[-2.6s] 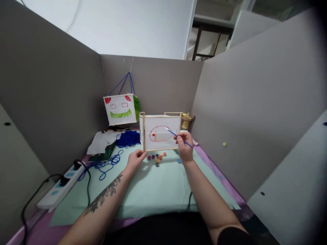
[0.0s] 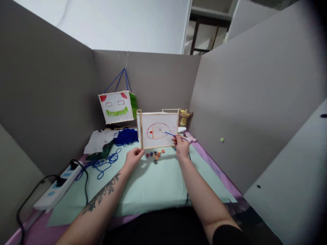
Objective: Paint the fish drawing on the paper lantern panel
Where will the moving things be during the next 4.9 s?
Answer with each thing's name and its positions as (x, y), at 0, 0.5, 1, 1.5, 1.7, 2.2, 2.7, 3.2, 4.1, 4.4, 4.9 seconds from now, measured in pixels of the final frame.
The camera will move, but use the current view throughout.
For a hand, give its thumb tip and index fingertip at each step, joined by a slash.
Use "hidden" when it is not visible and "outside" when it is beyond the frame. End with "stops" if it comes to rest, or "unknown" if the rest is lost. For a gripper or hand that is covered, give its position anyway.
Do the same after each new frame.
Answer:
blue paintbrush: (174, 135) (173, 137) (176, 136) (179, 136) (178, 135) (176, 136) (177, 137) (183, 137) (165, 150) stops
right hand: (178, 134)/(175, 137) (178, 135)/(175, 139) (180, 135)/(178, 136) (182, 137)/(180, 135) (183, 135)/(179, 134) (179, 136)/(180, 138) (181, 135)/(182, 139) (189, 135)/(187, 140) (164, 150)/(163, 151) (162, 152)/(160, 153) (162, 151)/(160, 153)

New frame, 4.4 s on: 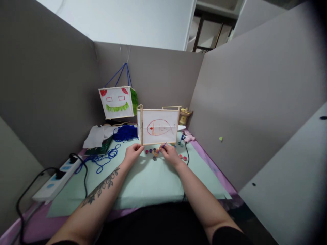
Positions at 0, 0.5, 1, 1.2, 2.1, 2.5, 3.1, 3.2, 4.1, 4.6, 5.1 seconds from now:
blue paintbrush: (162, 148) (163, 147) (162, 148) (162, 148) (169, 139) (174, 140) (171, 135) (170, 136) (173, 135) (169, 138) (178, 142)
right hand: (161, 149)/(159, 150) (161, 148)/(159, 150) (161, 148)/(159, 150) (161, 148)/(160, 150) (169, 140)/(166, 138) (173, 140)/(171, 138) (171, 137)/(168, 134) (170, 137)/(167, 134) (172, 138)/(169, 134) (170, 139)/(166, 137) (179, 142)/(174, 142)

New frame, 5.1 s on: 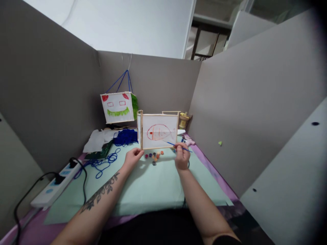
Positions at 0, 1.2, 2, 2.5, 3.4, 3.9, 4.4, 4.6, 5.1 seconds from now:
blue paintbrush: (178, 146) (160, 152) (164, 154) (165, 154) (172, 140) (168, 140) stops
short strip of orange and dark paint pots: (155, 160) (155, 160) (160, 168) stops
right hand: (179, 146)/(174, 146) (158, 153)/(156, 156) (161, 153)/(162, 159) (161, 153)/(160, 158) (170, 139)/(167, 137) (166, 140)/(163, 137) stops

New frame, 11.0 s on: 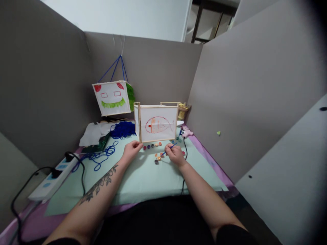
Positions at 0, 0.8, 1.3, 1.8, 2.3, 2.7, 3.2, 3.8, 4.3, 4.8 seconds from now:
blue paintbrush: (169, 150) (156, 147) (155, 147) (162, 147) (173, 131) (166, 132) (163, 133) (165, 132) (162, 134) (166, 136)
right hand: (166, 147)/(165, 153) (153, 148)/(154, 151) (153, 149)/(155, 151) (159, 144)/(160, 149) (173, 130)/(170, 132) (165, 132)/(161, 130) (163, 134)/(159, 132) stops

